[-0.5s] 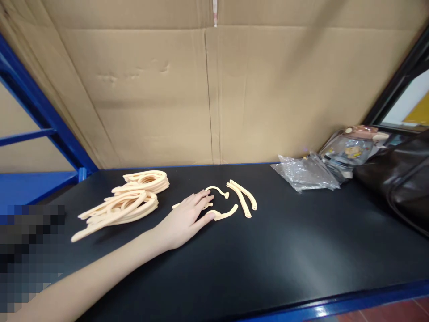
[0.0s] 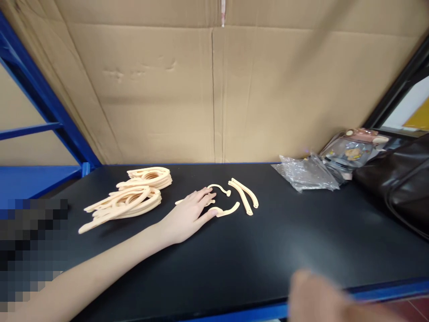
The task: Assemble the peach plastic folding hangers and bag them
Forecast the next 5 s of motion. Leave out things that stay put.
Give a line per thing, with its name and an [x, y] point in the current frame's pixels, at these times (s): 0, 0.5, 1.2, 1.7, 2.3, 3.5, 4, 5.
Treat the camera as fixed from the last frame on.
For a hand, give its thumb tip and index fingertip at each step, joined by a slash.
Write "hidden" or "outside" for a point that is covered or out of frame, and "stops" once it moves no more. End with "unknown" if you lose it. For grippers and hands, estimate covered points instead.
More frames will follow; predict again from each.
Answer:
peach plastic hanger hook: [219, 187] [219, 187] [226, 172] [254, 172] [259, 170] [249, 184] [244, 198] [248, 183]
peach plastic hanger arm: [243, 197] [243, 197] [243, 197] [243, 197] [243, 197] [235, 205] [237, 212] [223, 221]
peach plastic hanger arm: [248, 191] [248, 191] [248, 191] [248, 191] [248, 191] [237, 189] [228, 180] [228, 180]
notched peach hanger extension: [225, 212] [225, 212] [218, 210] [209, 199] [211, 193] stops
notched peach hanger extension: [192, 199] [192, 199] [194, 199] [198, 194] [201, 189] stops
left hand: [218, 211]/[216, 197] [218, 211]/[219, 195] [218, 221]/[219, 218] [213, 215]/[203, 209] [213, 214]/[208, 204] [224, 223]/[226, 205] [229, 222]/[234, 209] [224, 224]/[232, 224]

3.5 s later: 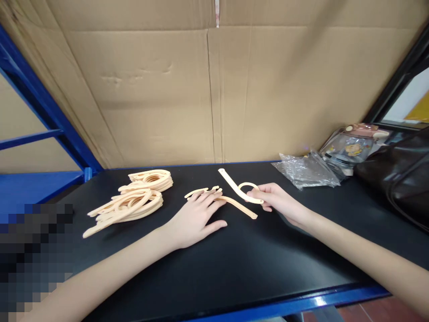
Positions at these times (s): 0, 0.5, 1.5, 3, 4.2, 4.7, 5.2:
peach plastic hanger hook: [249, 184] [245, 198] [248, 183] [249, 194] [243, 195] stops
peach plastic hanger arm: [236, 205] [238, 213] [224, 222] [216, 222] stops
peach plastic hanger arm: [237, 190] [228, 180] stops
left hand: [226, 223]/[227, 205] [230, 222]/[235, 209] [226, 225]/[233, 225] [230, 223]/[222, 224] [231, 226]/[223, 228] [231, 228]/[226, 230] [230, 225]/[230, 222]
right hand: [246, 194]/[258, 204] [240, 208]/[255, 216] [247, 190]/[242, 203] [242, 209]/[237, 188] [238, 209]/[232, 188] [237, 213]/[231, 190] [238, 214]/[230, 188]

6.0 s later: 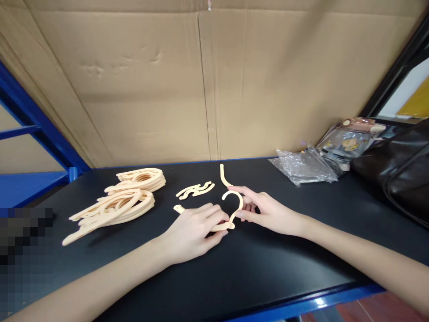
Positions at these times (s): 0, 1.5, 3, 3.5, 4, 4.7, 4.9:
peach plastic hanger hook: [240, 199] [221, 176] [225, 192] [232, 199] [232, 200] [228, 201] [228, 201]
peach plastic hanger arm: [212, 227] [195, 210] [195, 245] [195, 251] [193, 249] [190, 256] [190, 257]
peach plastic hanger arm: [224, 179] [243, 207] [249, 214] [248, 221] [248, 222] stops
left hand: [225, 230]/[226, 227] [213, 206]/[213, 201] [225, 217]/[222, 223] [228, 227]/[229, 232] [224, 226]/[228, 230] [225, 232]/[217, 232] [227, 233]/[217, 232]
right hand: [237, 215]/[226, 190] [237, 207]/[237, 209] [234, 227]/[233, 226] [232, 237]/[231, 232] [232, 238]/[230, 233] [231, 240]/[229, 233] [230, 241]/[230, 235]

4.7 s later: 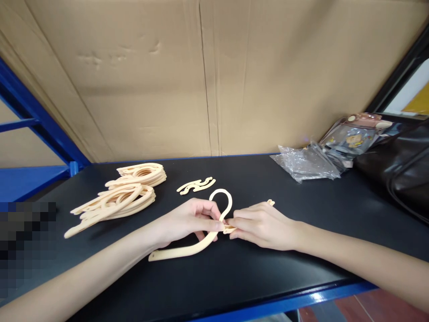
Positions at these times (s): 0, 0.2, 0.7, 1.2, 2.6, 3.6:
peach plastic hanger hook: [229, 197] [229, 197] [230, 189] [231, 184] [242, 173] [241, 174]
peach plastic hanger arm: [192, 250] [191, 251] [196, 244] [200, 235] [230, 204] [228, 207]
peach plastic hanger arm: [248, 220] [248, 220] [250, 213] [254, 208] [264, 186] [270, 187]
notched peach hanger extension: [202, 188] [202, 188] [202, 188] [202, 188] [202, 188] [211, 200]
left hand: [227, 227]/[219, 227] [228, 228]/[218, 227] [224, 208]/[226, 220] [225, 220]/[231, 206] [219, 213]/[227, 207] [208, 202]/[209, 200]
right hand: [232, 235]/[230, 228] [232, 236]/[231, 230] [232, 222]/[235, 223] [234, 213]/[230, 211] [247, 184]/[253, 185] [238, 215]/[230, 208]

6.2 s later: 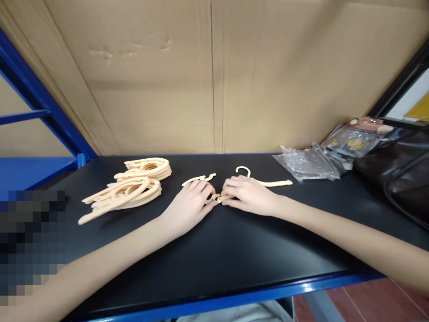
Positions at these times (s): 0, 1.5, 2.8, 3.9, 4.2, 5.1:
peach plastic hanger hook: [247, 169] [250, 171] [244, 171] [237, 178] [238, 180] [239, 181]
peach plastic hanger arm: [271, 184] [272, 187] [257, 174] [250, 176] stops
notched peach hanger extension: [210, 199] [200, 191] [210, 201] [206, 202] [205, 203] [200, 205]
left hand: [217, 201]/[215, 200] [203, 195]/[212, 191] [219, 204]/[215, 204] [214, 203]/[204, 212] [213, 206]/[206, 211] [214, 208]/[214, 204]
right hand: [224, 202]/[225, 200] [221, 200]/[225, 201] [220, 202]/[225, 204] [219, 205]/[227, 205] [219, 208]/[226, 208] [219, 210]/[226, 209]

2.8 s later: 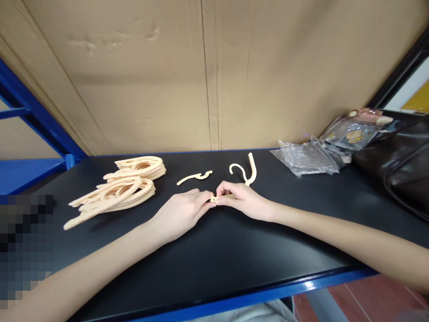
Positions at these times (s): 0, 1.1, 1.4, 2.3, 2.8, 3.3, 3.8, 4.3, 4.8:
peach plastic hanger hook: [239, 167] [233, 175] [234, 177] [235, 179] [235, 179] [237, 175] [239, 172] [241, 169] [228, 177]
peach plastic hanger arm: [227, 197] [224, 198] [223, 201] [224, 203] [222, 202] [218, 203] [222, 199] [224, 203] [214, 209]
peach plastic hanger arm: [253, 170] [246, 173] [246, 174] [246, 174] [246, 175] [246, 175] [247, 170] [247, 171] [239, 186]
notched peach hanger extension: [205, 200] [201, 201] [200, 202] [194, 205] [184, 194] [196, 181] [202, 183] [207, 184] [210, 191]
left hand: [214, 203]/[211, 203] [209, 202]/[199, 212] [208, 205]/[201, 210] [209, 208]/[210, 203] [201, 205]/[209, 208] [201, 201]/[210, 204] [198, 196]/[209, 201] [207, 203]/[216, 202] [213, 212]/[203, 209]
right hand: [215, 201]/[221, 203] [215, 204]/[223, 203] [215, 207]/[222, 207] [215, 209]/[223, 208] [215, 208]/[223, 207] [215, 197]/[227, 200] [222, 183]/[226, 185] [221, 187]/[223, 183] [230, 175]/[227, 177]

